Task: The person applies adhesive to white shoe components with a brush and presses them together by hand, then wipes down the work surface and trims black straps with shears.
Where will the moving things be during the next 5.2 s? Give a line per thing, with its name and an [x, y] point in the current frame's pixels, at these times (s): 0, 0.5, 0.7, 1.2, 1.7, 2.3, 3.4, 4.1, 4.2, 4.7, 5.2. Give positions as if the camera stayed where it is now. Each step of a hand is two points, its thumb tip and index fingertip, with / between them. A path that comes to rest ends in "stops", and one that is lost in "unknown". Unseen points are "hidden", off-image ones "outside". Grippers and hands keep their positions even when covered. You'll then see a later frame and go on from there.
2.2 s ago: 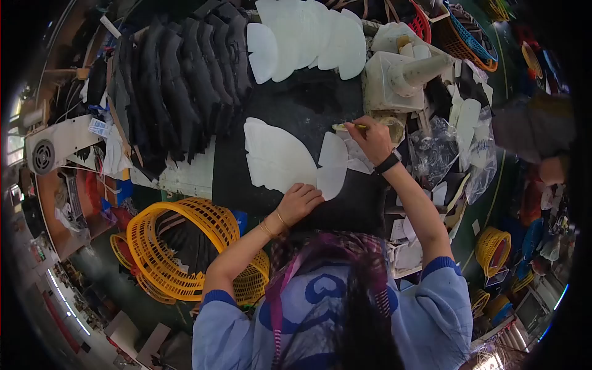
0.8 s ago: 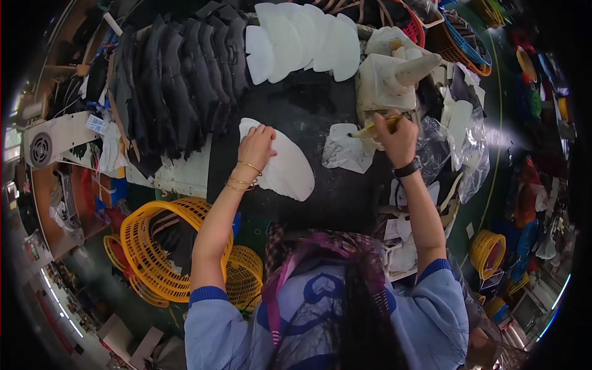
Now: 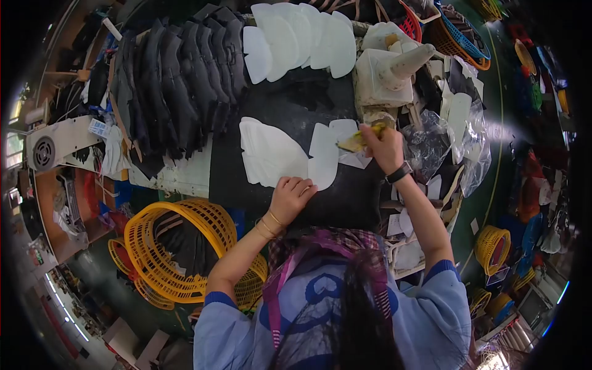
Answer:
yellow-handled glue brush: [359, 140] [335, 165] [348, 119] [285, 136] [290, 131] [397, 121] [333, 145] [333, 138] [332, 188] [370, 141] [349, 150]
white notched shoe piece: [324, 156] [324, 156] [324, 153] [295, 39] [276, 95] stops
white notched shoe piece: [276, 150] [276, 150] [276, 150] [276, 150] [276, 150] [282, 159] [319, 158] [319, 157] [320, 156] [319, 141] [304, 31]
left hand: [309, 193]/[314, 186] [311, 194]/[310, 186] [305, 180]/[307, 174] [276, 61]/[280, 55] [265, 137]/[261, 129] [277, 163]/[273, 144] [308, 192]/[312, 186] [305, 191]/[302, 180] [305, 190]/[302, 179] [299, 161]/[298, 157] [302, 66]/[312, 59]
right hand: [359, 129]/[367, 143] [333, 164]/[343, 162] [347, 116]/[354, 120] [289, 140]/[292, 133] [289, 136]/[297, 129] [397, 113]/[405, 117] [333, 134]/[341, 143] [331, 145]/[341, 142] [331, 192]/[339, 185] [374, 138]/[383, 139] [351, 145]/[354, 147]

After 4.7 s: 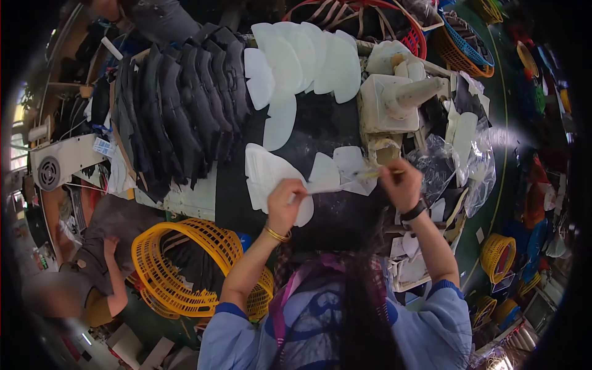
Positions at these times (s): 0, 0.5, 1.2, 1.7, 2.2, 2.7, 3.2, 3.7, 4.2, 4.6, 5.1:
yellow-handled glue brush: [374, 173] [353, 181] [294, 158] [387, 168] [336, 209] [375, 174] [295, 196] [297, 166] [287, 144] [391, 158] [393, 161]
white notched shoe piece: [323, 176] [307, 55] [300, 73] [300, 73] [300, 73] hidden hidden hidden hidden hidden hidden
white notched shoe piece: [276, 178] [276, 178] [276, 178] [327, 186] [328, 181] [280, 122] [283, 65] [283, 65] hidden hidden hidden
white notched shoe piece: hidden hidden hidden [275, 187] [275, 187] [275, 187] [275, 187] [275, 187] [282, 194] [294, 189] [310, 173]
left hand: [303, 193]/[302, 191] [305, 94]/[315, 86] [276, 181]/[276, 166] [313, 223]/[319, 219] [316, 215]/[312, 212] [233, 140]/[233, 139] [267, 162]/[268, 153] [270, 177]/[264, 167] [268, 175]/[264, 166] [264, 175]/[262, 173] [294, 180]/[291, 175]
right hand: [378, 170]/[387, 172] [355, 177]/[358, 177] [295, 160]/[305, 156] [382, 164]/[391, 166] [338, 205]/[349, 203] [379, 171]/[380, 172] [301, 205]/[303, 195] [296, 169]/[303, 161] [288, 144]/[293, 142] [387, 156]/[397, 157] [390, 156]/[399, 158]

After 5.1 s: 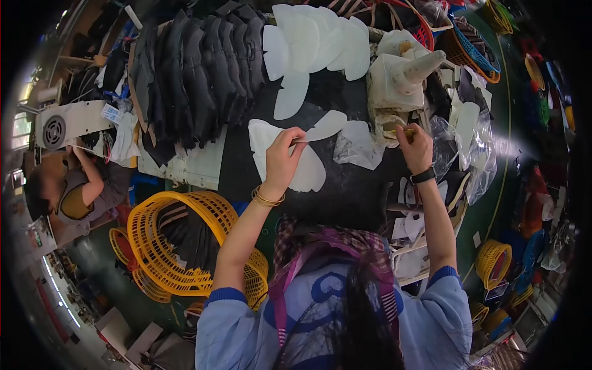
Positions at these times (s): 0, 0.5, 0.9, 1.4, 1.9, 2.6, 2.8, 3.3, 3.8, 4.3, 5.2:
yellow-handled glue brush: [400, 133] [381, 142] [345, 180] [392, 128] [397, 140] [324, 151] [292, 147] [300, 133] [393, 134] [383, 137] [357, 141]
white notched shoe piece: [323, 128] [339, 152] [339, 151] [334, 134] [352, 52] stops
white notched shoe piece: [289, 157] [289, 157] [289, 157] [289, 157] [289, 157] [289, 157] [289, 157] [289, 157] [302, 158] [323, 165] [341, 174]
left hand: [305, 140]/[302, 135] [327, 188]/[333, 180] [331, 193]/[329, 188] [310, 149]/[308, 146] [343, 81]/[345, 77] [318, 209]/[306, 212] [300, 197]/[293, 198] [283, 157]/[277, 135] [290, 167]/[283, 147] [290, 170]/[287, 161] [327, 210]/[331, 205]
right hand: [397, 128]/[405, 131] [389, 132]/[391, 142] [345, 181]/[352, 178] [392, 122]/[399, 127] [400, 137]/[405, 139] [332, 144]/[332, 146] [297, 148]/[300, 143] [301, 137]/[307, 131] [386, 133]/[398, 135] [374, 137]/[388, 137] [360, 142]/[368, 142]

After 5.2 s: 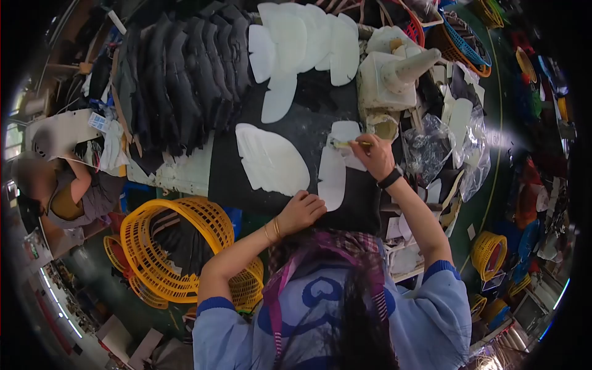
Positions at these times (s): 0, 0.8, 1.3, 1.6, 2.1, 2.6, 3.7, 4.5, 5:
yellow-handled glue brush: [348, 143] [283, 150] [291, 132] [397, 130] [398, 132] [396, 130] [350, 141] [296, 143] [354, 142]
white notched shoe piece: [332, 177] [280, 40] hidden hidden hidden hidden hidden hidden hidden
white notched shoe piece: [273, 159] [273, 159] [273, 159] [278, 161] [280, 163] [293, 140] [246, 53] hidden hidden
white notched shoe piece: hidden hidden hidden hidden hidden [280, 164] [280, 164] [280, 164] [320, 155]
left hand: [319, 213]/[323, 209] [266, 100]/[264, 99] [267, 156]/[262, 139] [267, 157]/[261, 142] [273, 164]/[268, 145] [261, 159]/[262, 146] [242, 74]/[236, 76] [266, 163]/[262, 145] [310, 192]/[313, 187]
right hand: [350, 144]/[359, 144] [289, 158]/[290, 149] [287, 134]/[297, 128] [399, 122]/[407, 126] [401, 126]/[408, 129] [390, 124]/[398, 132] [356, 135]/[358, 139] [295, 149]/[300, 138] [357, 138]/[360, 139]

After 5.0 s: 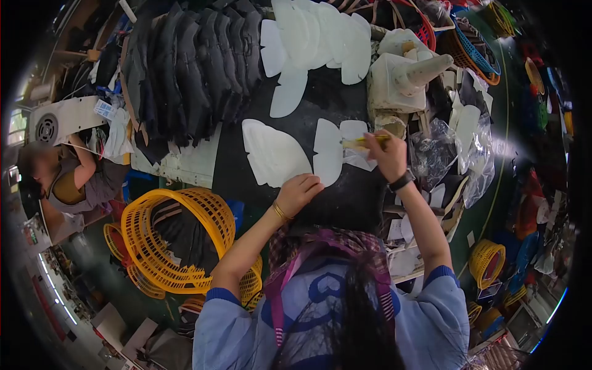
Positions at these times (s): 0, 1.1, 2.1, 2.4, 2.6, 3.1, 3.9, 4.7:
yellow-handled glue brush: [362, 142] [296, 145] [403, 130] [405, 134] [369, 144] [342, 157] [288, 142] [400, 120]
white notched shoe piece: [327, 153] [351, 41] [355, 46] [355, 46] [355, 46] [355, 46] hidden hidden
white notched shoe piece: [276, 153] [276, 153] [285, 161] [303, 144] [332, 159] [330, 156] [288, 24] hidden
left hand: [315, 189]/[319, 185] [326, 61]/[332, 57] [271, 150]/[270, 137] [271, 147]/[269, 138] [311, 193]/[317, 189] [311, 191]/[313, 186] [288, 58]/[301, 50] [273, 156]/[272, 140]
right hand: [365, 137]/[368, 139] [303, 150]/[303, 141] [398, 125]/[407, 129] [400, 128]/[407, 134] [374, 132]/[377, 144] [344, 155]/[355, 154] [296, 147]/[295, 140] [393, 113]/[402, 117]

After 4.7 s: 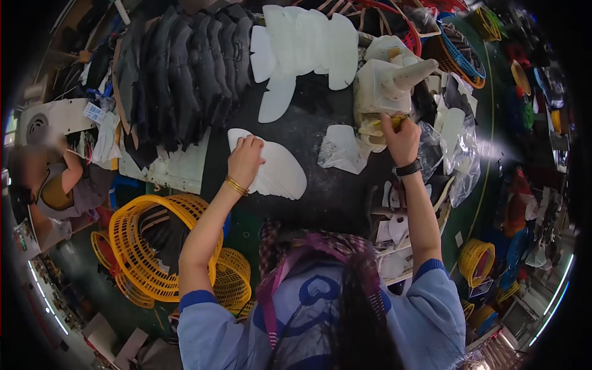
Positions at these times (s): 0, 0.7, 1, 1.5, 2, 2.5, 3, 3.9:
yellow-handled glue brush: [387, 123] [363, 145] [376, 143] [320, 180] [392, 130] [299, 152] [282, 147] [332, 132]
white notched shoe piece: [273, 166] [275, 167] [303, 136] [315, 162] [302, 81] [310, 38] hidden hidden
white notched shoe piece: hidden hidden [265, 159] [265, 159] [265, 159] [265, 159] [265, 159] [316, 158]
left hand: [261, 161]/[261, 145] [260, 156]/[258, 144] [281, 184]/[290, 178] [299, 199]/[298, 186] [268, 101]/[262, 98] [300, 72]/[303, 63] [260, 162]/[256, 142] [303, 199]/[308, 194]
right hand: [380, 116]/[388, 120] [355, 147]/[369, 147] [378, 132]/[381, 143] [321, 183]/[327, 179] [387, 125]/[395, 128] [302, 147]/[305, 147] [282, 144]/[290, 138] [333, 127]/[338, 131]

